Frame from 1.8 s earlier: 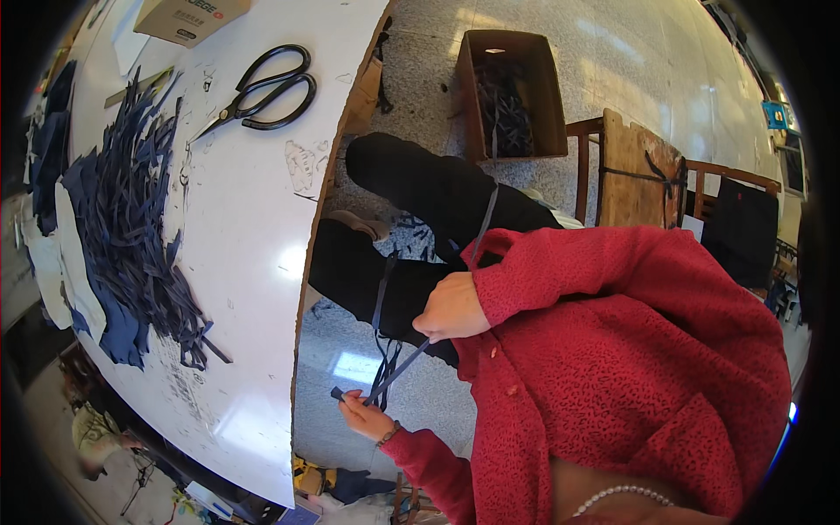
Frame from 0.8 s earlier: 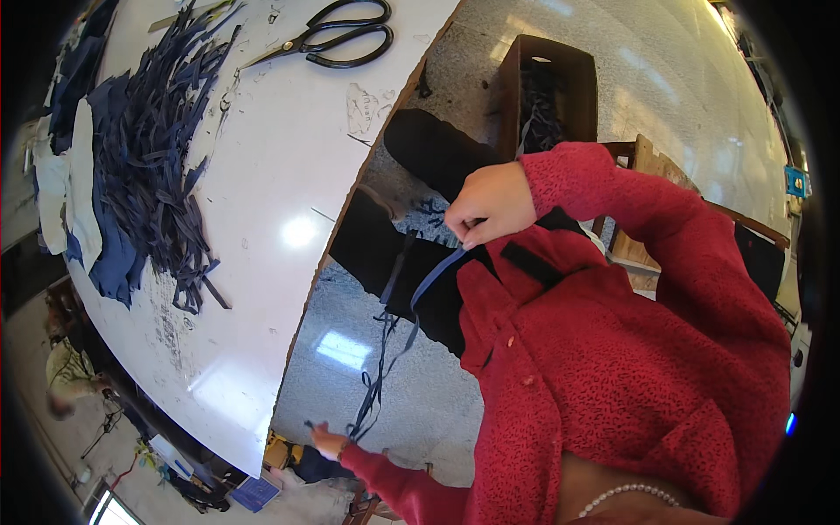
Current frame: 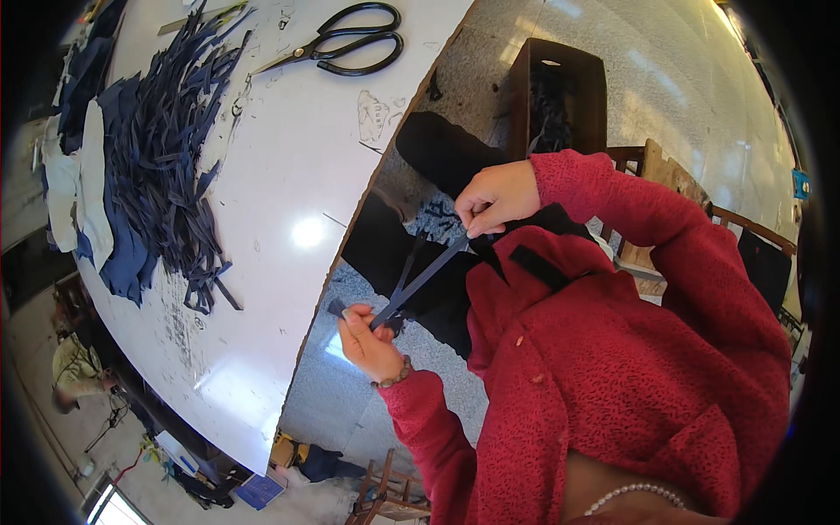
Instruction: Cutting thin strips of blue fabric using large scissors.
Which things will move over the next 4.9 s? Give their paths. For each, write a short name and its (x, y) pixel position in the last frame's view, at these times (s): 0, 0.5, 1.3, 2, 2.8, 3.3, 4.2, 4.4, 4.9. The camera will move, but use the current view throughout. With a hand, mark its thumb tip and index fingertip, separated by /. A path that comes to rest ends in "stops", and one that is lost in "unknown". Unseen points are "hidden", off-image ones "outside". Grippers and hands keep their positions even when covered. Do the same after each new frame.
large black-handled scissors: (331, 47) (331, 47) (331, 47) (321, 49) (524, 243) (519, 267) (514, 266) (515, 260) (480, 172)
bunch of long blue fabric strips: (398, 299) (369, 329) (425, 242) (392, 235) (409, 225) (406, 233) stops
left hand: (344, 316)/(365, 313) (286, 402)/(299, 397) (423, 247)/(441, 245) (377, 242)/(401, 229) (392, 226)/(424, 227) (388, 239)/(419, 245) (397, 238)/(426, 226) (402, 236)/(428, 227) (401, 239)/(428, 242)
right hand: (475, 237)/(483, 235) (470, 226)/(480, 220) (464, 226)/(466, 220) (380, 37)/(346, 19) (579, 289)/(518, 255) (544, 308)/(505, 275) (535, 310)/(502, 264) (534, 300)/(505, 257) (495, 226)/(482, 154)

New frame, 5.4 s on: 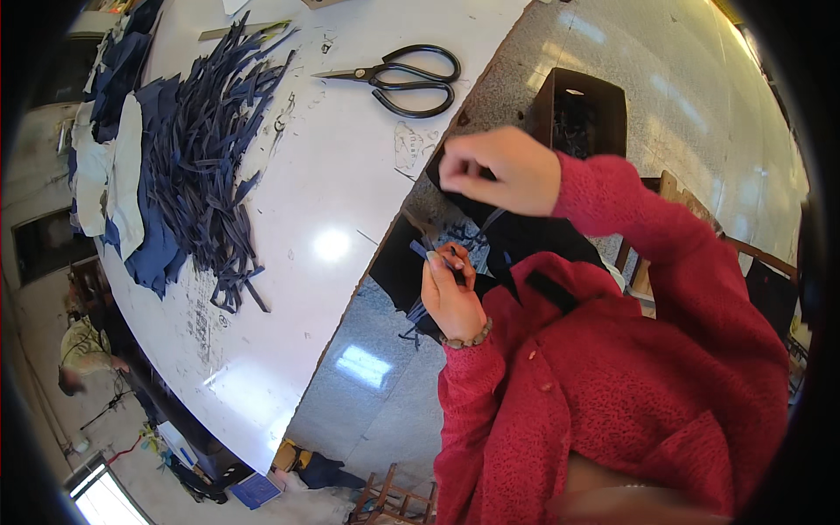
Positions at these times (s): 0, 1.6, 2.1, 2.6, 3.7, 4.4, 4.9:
bunch of long blue fabric strips: (425, 251) (434, 253) (436, 265) (434, 261) (404, 341) (416, 354) (411, 342)
left hand: (430, 258)/(453, 262) (439, 264)/(456, 234) (441, 265)/(460, 233) (444, 269)/(462, 236) (300, 454)/(298, 452) (326, 416)/(338, 416) (299, 444)/(301, 442)
right hand: (465, 189)/(466, 179) (466, 267)/(471, 269) (467, 273)/(472, 269) (464, 272)/(468, 270) (486, 343)/(488, 333) (475, 355)/(475, 340) (489, 347)/(490, 333)

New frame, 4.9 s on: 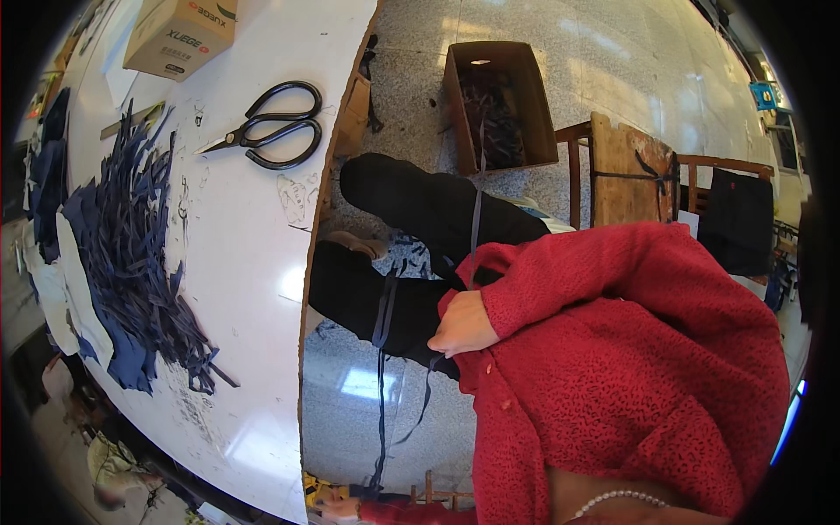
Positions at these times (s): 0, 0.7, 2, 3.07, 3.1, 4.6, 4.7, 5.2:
large black-handled scissors: (264, 131) (264, 131) (264, 131) (264, 131) (264, 131) (467, 313) (463, 308) (455, 301)
bunch of long blue fabric strips: (383, 367) (385, 377) (385, 338) (386, 319) (384, 320) (342, 318) (347, 319) (357, 308)
left hand: (320, 490)/(323, 487) (338, 440)/(352, 435) (400, 367)/(411, 357) (393, 329)/(418, 326) (389, 331)/(414, 326) (333, 335)/(360, 323) (339, 334)/(366, 322) (357, 325)/(383, 311)
right hand: (452, 358)/(450, 343) (449, 359)/(447, 343) (439, 369)/(435, 355) (431, 311)/(427, 304) (428, 309)/(423, 303) (495, 347)/(463, 319) (483, 337)/(460, 311) (470, 333)/(455, 303)

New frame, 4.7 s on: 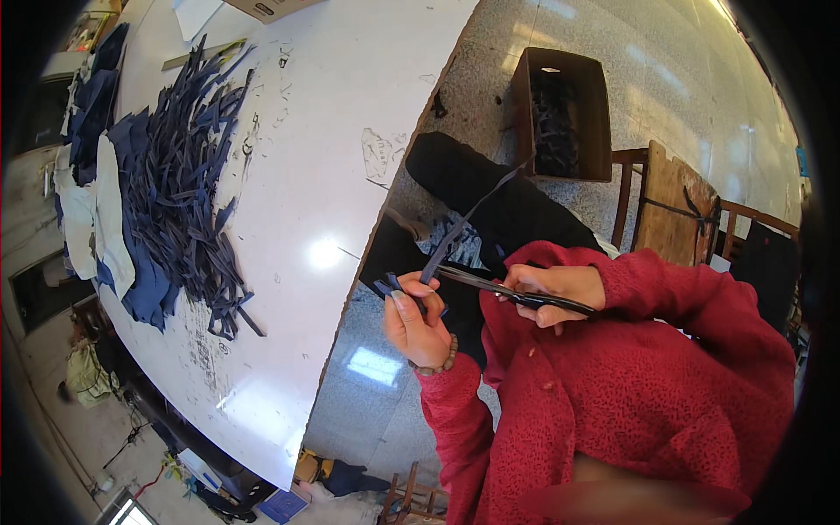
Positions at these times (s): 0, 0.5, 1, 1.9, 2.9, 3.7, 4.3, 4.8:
large black-handled scissors: (518, 294) (517, 284) (520, 289) (520, 286) (351, 75) (345, 65) stops
bunch of long blue fabric strips: (404, 283) (417, 275) (422, 270) (424, 262) (424, 268) (433, 254) (425, 263) (412, 265)
left hand: (394, 297)/(422, 290) (415, 291)/(441, 283) (421, 288)/(450, 287) (429, 281)/(460, 271) (421, 283)/(449, 287) (439, 266)/(463, 270) (410, 281)/(436, 279) (413, 277)/(431, 267)
right hand: (535, 324)/(511, 298) (528, 316)/(512, 288) (537, 322)/(518, 294) (544, 320)/(519, 295) (368, 82)/(359, 55) (464, 245)/(469, 244) (475, 291)/(468, 293) (471, 297)/(468, 286)

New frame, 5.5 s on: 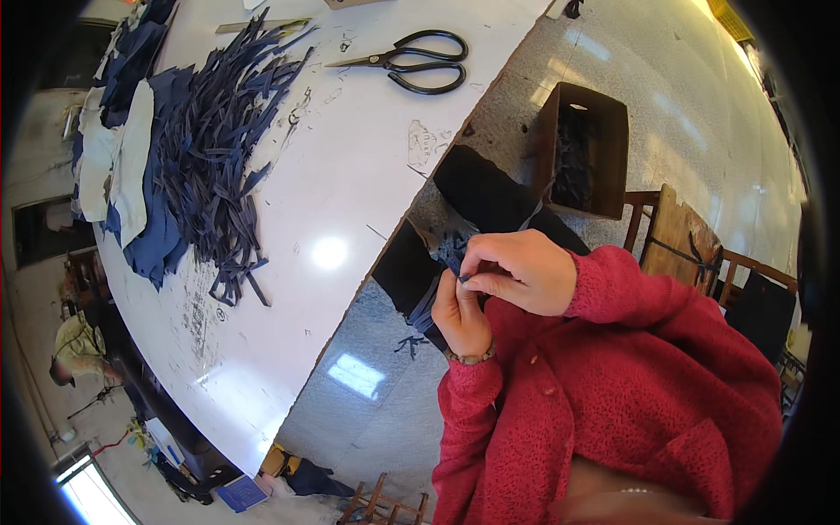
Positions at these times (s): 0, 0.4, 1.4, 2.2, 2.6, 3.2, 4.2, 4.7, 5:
bunch of long blue fabric strips: (440, 282) (451, 273) (447, 273) (367, 326) (382, 347) (432, 325) (409, 356) (416, 347) (444, 295)
left hand: (463, 277)/(473, 267) (467, 275)/(479, 270) (465, 271)/(471, 251) (285, 347)/(315, 333) (232, 465)/(237, 464) (416, 366)/(430, 367) (304, 451)/(315, 448) (318, 439)/(322, 432) (456, 287)/(468, 286)
right hand: (476, 289)/(476, 276) (475, 275)/(480, 271) (459, 268)/(449, 242) (404, 334)/(402, 301) (474, 358)/(473, 352) (454, 368)/(453, 355) (524, 230)/(529, 223) (513, 239)/(517, 232) (485, 301)/(485, 289)

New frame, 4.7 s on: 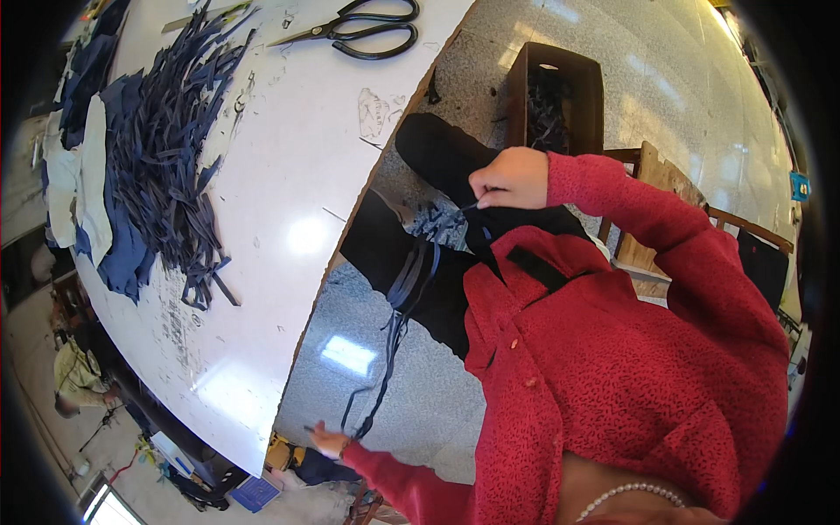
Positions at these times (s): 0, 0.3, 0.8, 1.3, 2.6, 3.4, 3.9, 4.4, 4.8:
bunch of long blue fabric strips: (396, 328) (417, 273) (407, 286) (397, 305) (395, 311) (416, 265) (427, 253) (435, 240) (424, 238)
left hand: (314, 431)/(317, 424) (430, 263)/(442, 261) (360, 308)/(379, 307) (326, 356)/(341, 354) (299, 459)/(309, 453) (408, 279)/(422, 269) (424, 257)/(442, 259) (443, 250)/(458, 243) (424, 250)/(441, 252)
right hand: (486, 206)/(490, 199) (461, 276)/(461, 263) (475, 225)/(477, 219) (483, 208)/(487, 200) (490, 157)/(495, 149) (457, 260)/(462, 249) (463, 237)/(472, 235) (464, 235)/(467, 228) (439, 137)/(440, 124)

